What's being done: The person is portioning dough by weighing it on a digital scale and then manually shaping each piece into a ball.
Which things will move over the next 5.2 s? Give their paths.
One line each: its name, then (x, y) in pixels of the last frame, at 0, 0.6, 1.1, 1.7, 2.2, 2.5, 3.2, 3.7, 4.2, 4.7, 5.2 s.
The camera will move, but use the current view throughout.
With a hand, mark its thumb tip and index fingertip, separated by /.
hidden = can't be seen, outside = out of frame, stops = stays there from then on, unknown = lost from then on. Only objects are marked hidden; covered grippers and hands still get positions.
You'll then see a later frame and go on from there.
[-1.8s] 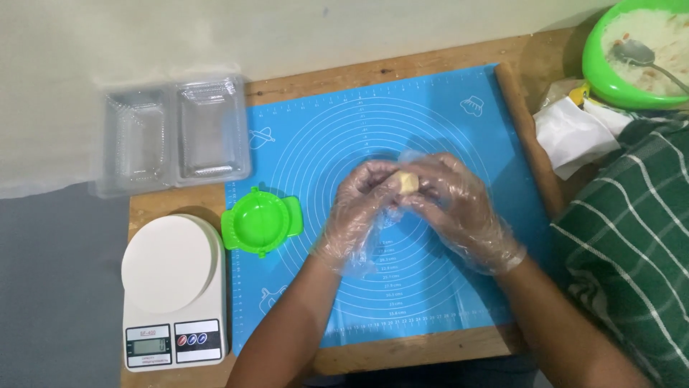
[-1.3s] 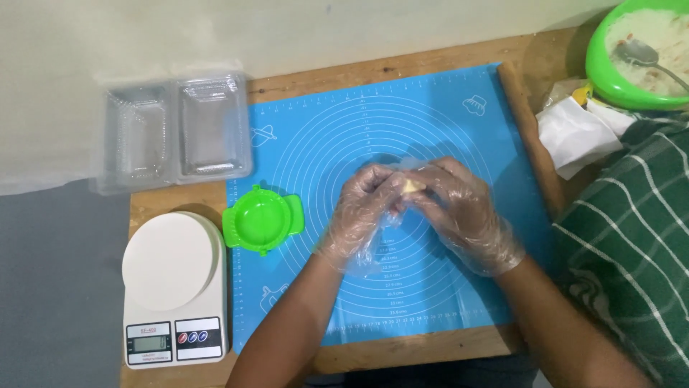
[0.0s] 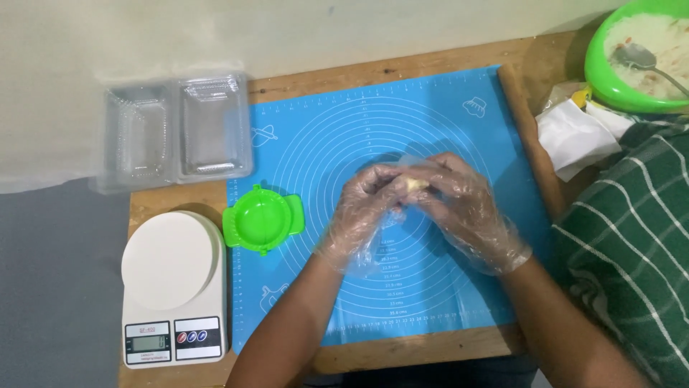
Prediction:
right hand: (406, 190)/(403, 176) (414, 185)/(419, 181) (422, 183)/(418, 175) (416, 182)/(416, 171) (408, 195)/(411, 168) (415, 187)/(420, 176) (411, 194)/(411, 181) (413, 195)/(418, 188) (418, 189)/(421, 183) (414, 194)/(416, 185) (413, 190)/(410, 184)

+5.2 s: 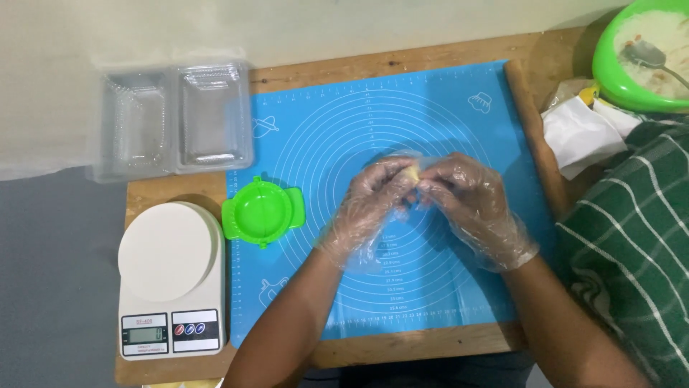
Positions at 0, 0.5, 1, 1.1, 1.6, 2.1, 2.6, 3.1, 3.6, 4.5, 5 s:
small pale yellow dough piece: (411, 176) (416, 178) (417, 179) (412, 176) (410, 182) (411, 173) (411, 185) (413, 185) (412, 179) (411, 185) (420, 193)
left hand: (418, 170)/(421, 167) (415, 169)/(426, 171) (412, 169)/(422, 167) (412, 169)/(420, 168) (408, 165)/(407, 167) (417, 170)/(412, 164) (406, 164)/(404, 168) (411, 166)/(413, 165) (409, 167)/(410, 167) (407, 169)/(402, 171) (418, 182)/(421, 179)

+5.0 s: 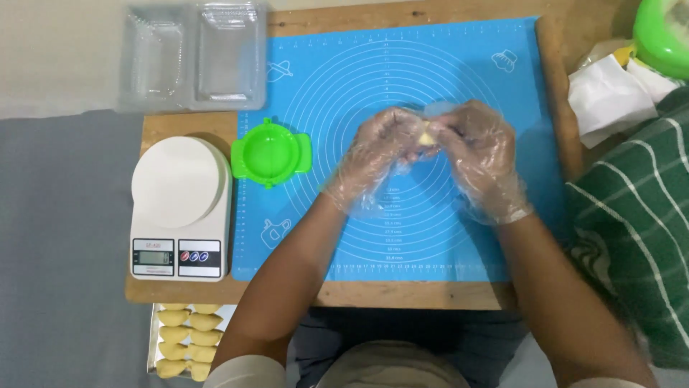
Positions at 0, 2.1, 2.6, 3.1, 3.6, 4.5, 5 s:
small pale yellow dough piece: (427, 136) (466, 105) (459, 103) (441, 114) (439, 118) (423, 127) (426, 121)
right hand: (431, 130)/(434, 120) (457, 106)/(460, 87) (452, 108)/(457, 80) (438, 112)/(434, 103) (438, 119)/(444, 100) (430, 127)/(430, 120) (436, 125)/(436, 118)

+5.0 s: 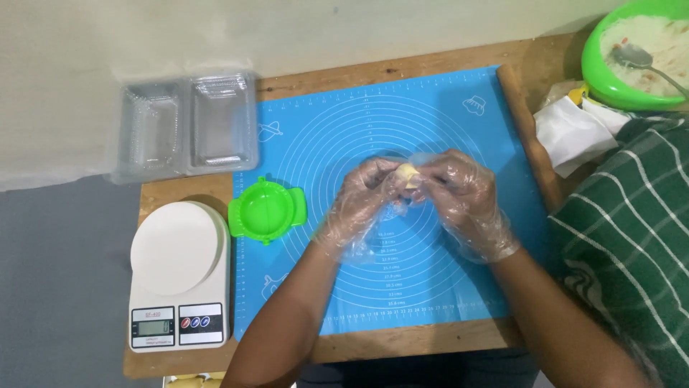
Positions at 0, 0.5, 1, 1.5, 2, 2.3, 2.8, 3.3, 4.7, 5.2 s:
left hand: (415, 169)/(412, 170) (406, 168)/(406, 170) (401, 165)/(405, 168) (402, 167)/(404, 168) (403, 169)/(402, 155) (402, 171)/(407, 164) (399, 163)/(403, 158) (397, 173)/(405, 179) (401, 165)/(401, 160) (418, 183)/(410, 167)
right hand: (418, 178)/(417, 171) (405, 186)/(403, 172) (406, 189)/(411, 159) (401, 189)/(403, 160) (412, 182)/(410, 168) (408, 181)/(409, 160) (410, 180)/(410, 163) (413, 181)/(410, 166) (402, 186)/(409, 152) (410, 179)/(410, 168)

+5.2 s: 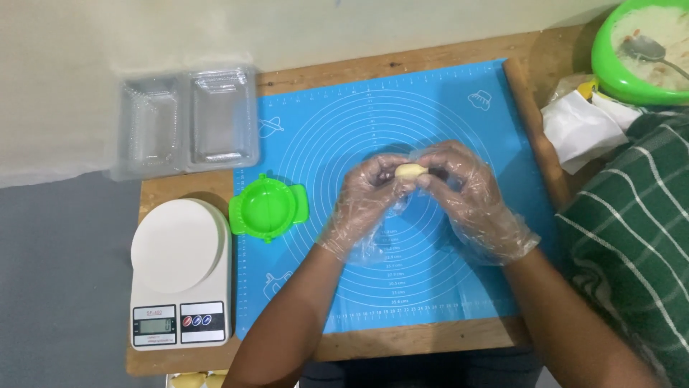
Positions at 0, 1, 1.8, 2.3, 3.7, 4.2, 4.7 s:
left hand: (422, 179)/(414, 163) (424, 178)/(416, 165) (411, 181)/(400, 151) (414, 176)/(409, 168) (412, 178)/(399, 153) (417, 177)/(412, 165) (414, 176)/(408, 155)
right hand: (414, 176)/(414, 165) (416, 173)/(420, 153) (415, 174)/(416, 156) (414, 172)/(415, 165) (426, 164)/(424, 168) (423, 167)/(420, 166) (402, 178)/(406, 168)

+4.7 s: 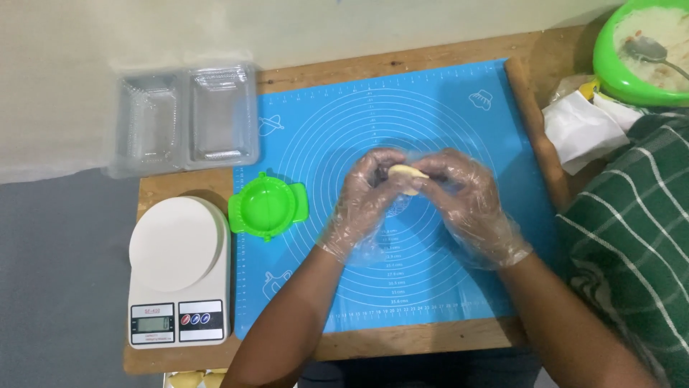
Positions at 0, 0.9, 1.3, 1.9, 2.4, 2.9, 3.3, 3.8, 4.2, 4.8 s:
left hand: (414, 175)/(408, 154) (413, 175)/(406, 146) (418, 183)/(413, 168) (418, 177)/(405, 158) (409, 175)/(400, 162) (420, 184)/(409, 166) (414, 170)/(410, 161) (413, 171)/(409, 162) (421, 185)/(413, 170) (417, 179)/(409, 165)
right hand: (402, 177)/(406, 167) (414, 172)/(415, 168) (408, 176)/(411, 166) (421, 166)/(419, 165) (418, 169)/(415, 163) (409, 181)/(416, 154) (408, 180)/(411, 160) (411, 176)/(411, 169) stops

